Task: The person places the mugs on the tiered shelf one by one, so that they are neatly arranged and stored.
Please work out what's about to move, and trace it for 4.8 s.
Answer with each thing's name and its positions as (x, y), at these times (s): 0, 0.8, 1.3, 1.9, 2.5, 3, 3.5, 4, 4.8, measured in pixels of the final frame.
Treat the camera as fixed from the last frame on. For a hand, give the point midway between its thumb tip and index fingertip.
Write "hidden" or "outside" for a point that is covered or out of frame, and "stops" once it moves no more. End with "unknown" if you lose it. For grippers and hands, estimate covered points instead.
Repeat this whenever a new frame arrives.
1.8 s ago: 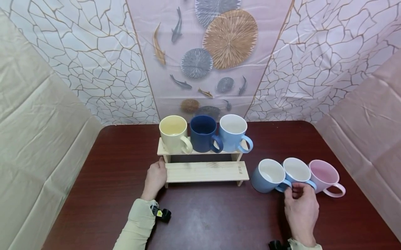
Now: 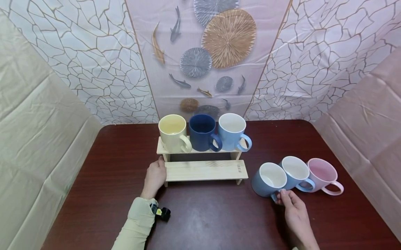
light blue mug with white interior: (269, 179) (274, 180) (266, 176) (232, 176) (197, 173) (182, 168) (176, 168) stops
right hand: (282, 191) (291, 193) (285, 192) (253, 189) (216, 182) (200, 177) (194, 175) (194, 173) (194, 171)

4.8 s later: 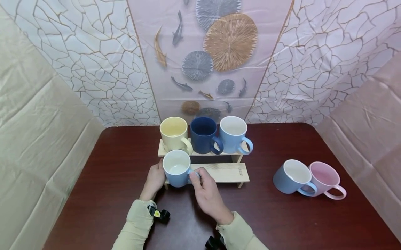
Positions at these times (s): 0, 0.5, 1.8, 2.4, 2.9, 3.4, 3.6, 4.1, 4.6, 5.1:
pink mug: (323, 178) (323, 178) (323, 178) (323, 177) (323, 178) (322, 178) (322, 177) (322, 179) (328, 183) (342, 176)
right hand: (195, 174) (224, 173) (332, 180) (342, 183) (346, 188) (336, 190) (331, 188) (330, 192) (338, 195) (358, 192)

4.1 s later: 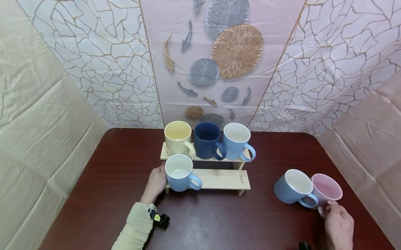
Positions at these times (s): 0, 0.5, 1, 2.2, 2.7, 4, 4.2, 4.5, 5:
pink mug: (325, 190) (330, 194) (345, 188) (266, 170) (233, 172) (213, 172) stops
right hand: (332, 204) (340, 207) (360, 205) (287, 187) (255, 185) (230, 183) (229, 183) (227, 182) (226, 181)

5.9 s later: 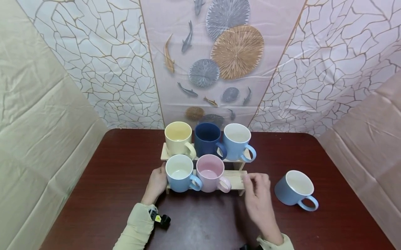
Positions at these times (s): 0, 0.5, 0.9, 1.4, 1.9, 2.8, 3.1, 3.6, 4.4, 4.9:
light blue mug with white interior: (294, 187) (294, 187) (294, 187) (294, 187) (295, 188) (293, 186) (292, 185) (284, 180) (269, 177) (261, 176)
right hand: (249, 177) (329, 182) (337, 190) (326, 193) (315, 195) (310, 194) (309, 193) (304, 190) (290, 187) (283, 185)

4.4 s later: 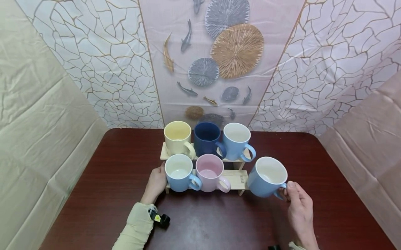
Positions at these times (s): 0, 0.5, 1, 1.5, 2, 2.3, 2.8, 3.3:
light blue mug with white interior: (268, 177) (260, 176) (253, 176) (248, 176) (242, 176) (239, 174) stops
right hand: (290, 187) (283, 185) (276, 183) (270, 182) (263, 180) (260, 179) stops

